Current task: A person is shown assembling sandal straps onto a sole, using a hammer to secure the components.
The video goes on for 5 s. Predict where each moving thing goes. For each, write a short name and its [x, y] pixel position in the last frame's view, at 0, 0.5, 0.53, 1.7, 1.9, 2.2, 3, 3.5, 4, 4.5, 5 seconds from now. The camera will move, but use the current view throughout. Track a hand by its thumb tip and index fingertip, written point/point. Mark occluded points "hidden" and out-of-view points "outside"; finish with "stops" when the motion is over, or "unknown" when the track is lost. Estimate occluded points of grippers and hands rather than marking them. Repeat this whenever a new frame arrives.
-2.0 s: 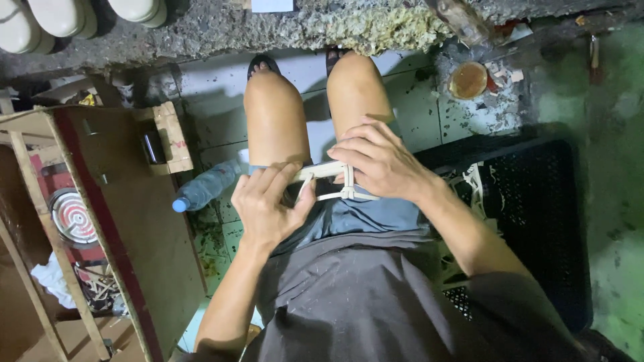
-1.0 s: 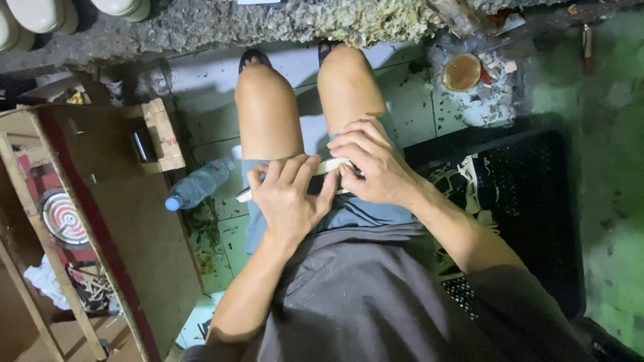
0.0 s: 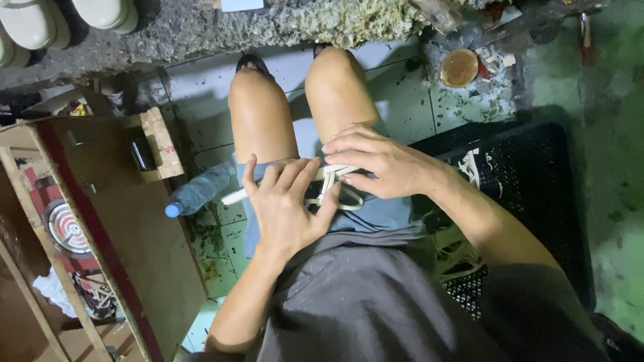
cream strappy block-heel sandal: [304, 179] [303, 178] [302, 179] [308, 179] [305, 185] [320, 170] [271, 204] [243, 209] [233, 208] [272, 189] [288, 177]
left hand: [334, 184]/[320, 163] [331, 174]/[319, 163] [331, 173]/[319, 163] [342, 190]/[323, 159] [341, 183]/[321, 145] [367, 169]/[348, 131] [287, 208]/[229, 153] [255, 219]/[211, 167] [245, 218]/[197, 175] [257, 205]/[211, 165] [201, 142]/[244, 155]
right hand: [341, 177]/[325, 162] [339, 171]/[327, 163] [340, 170]/[327, 163] [351, 156]/[338, 138] [338, 140]/[339, 148] [378, 123]/[367, 124] [249, 240]/[236, 216] [229, 245]/[209, 224] [216, 247]/[194, 223] [272, 185]/[244, 145] [303, 164]/[312, 150]

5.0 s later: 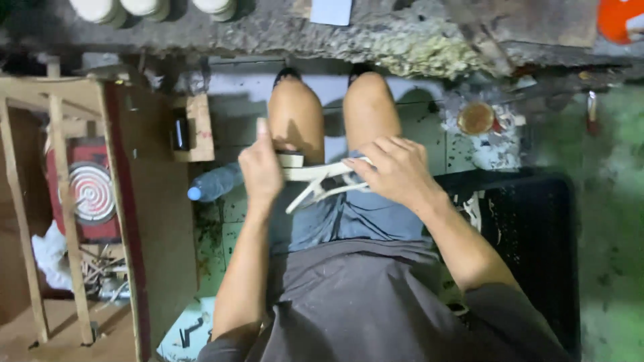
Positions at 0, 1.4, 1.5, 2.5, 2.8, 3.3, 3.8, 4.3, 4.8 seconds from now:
cream strappy block-heel sandal: [330, 175] [353, 187] [352, 187] [358, 169] [375, 126] [376, 148] [374, 157] [355, 170] [346, 153]
worn cobbler's hammer: [473, 25] [407, 194] [401, 201] [435, 126] [448, 175] [450, 185] [441, 187] [440, 180] [413, 206]
left hand: [261, 127]/[291, 148] [346, 105]/[366, 127] [343, 105]/[366, 127] [325, 86]/[364, 104] [333, 77]/[383, 88] [342, 118]/[383, 127] [344, 128]/[380, 136] [337, 148]/[338, 138] [339, 177]/[338, 155]
right hand: [349, 165]/[357, 155] [375, 173]/[373, 171] [373, 176]/[371, 175] [381, 120]/[385, 116] [395, 137]/[405, 137] [395, 157]/[403, 157] [384, 161]/[398, 163] [385, 181]/[385, 171] [374, 200]/[375, 196]

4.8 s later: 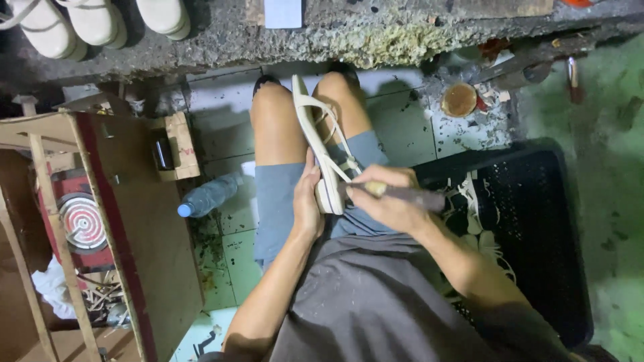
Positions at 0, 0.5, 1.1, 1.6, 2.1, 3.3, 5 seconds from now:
cream strappy block-heel sandal: [322, 147] [322, 144] [324, 147] [333, 152] [311, 161] [307, 157] [315, 153]
worn cobbler's hammer: [390, 192] [383, 156] [376, 174] outside outside stops
left hand: [318, 172]/[316, 150] [322, 174]/[313, 147] [320, 178]/[315, 152] [303, 175]/[314, 153] [296, 184]/[298, 157] [320, 166]/[317, 118] [334, 200]/[331, 175]
right hand: [352, 191]/[351, 187] [342, 159]/[341, 153] [339, 161]/[343, 160] [338, 109]/[333, 80] [316, 165]/[320, 147] [324, 148]/[327, 146] unknown

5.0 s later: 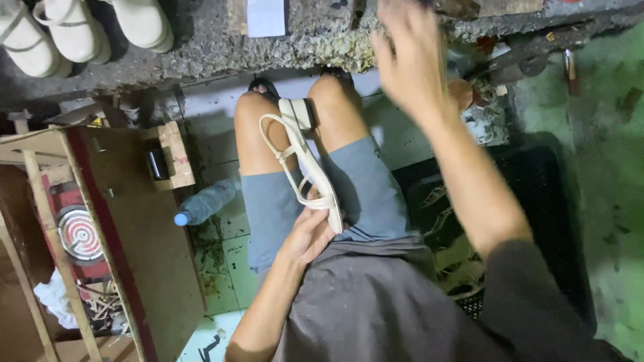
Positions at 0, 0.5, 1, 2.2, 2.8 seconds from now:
cream strappy block-heel sandal: [305, 163] [306, 161] [309, 162] [279, 188] [286, 181]
worn cobbler's hammer: [439, 5] [423, 153] [390, 223] hidden outside
left hand: [325, 209]/[322, 184] [326, 214]/[318, 188] [330, 213]/[328, 186] [246, 199]/[173, 155] [292, 186]/[196, 118]

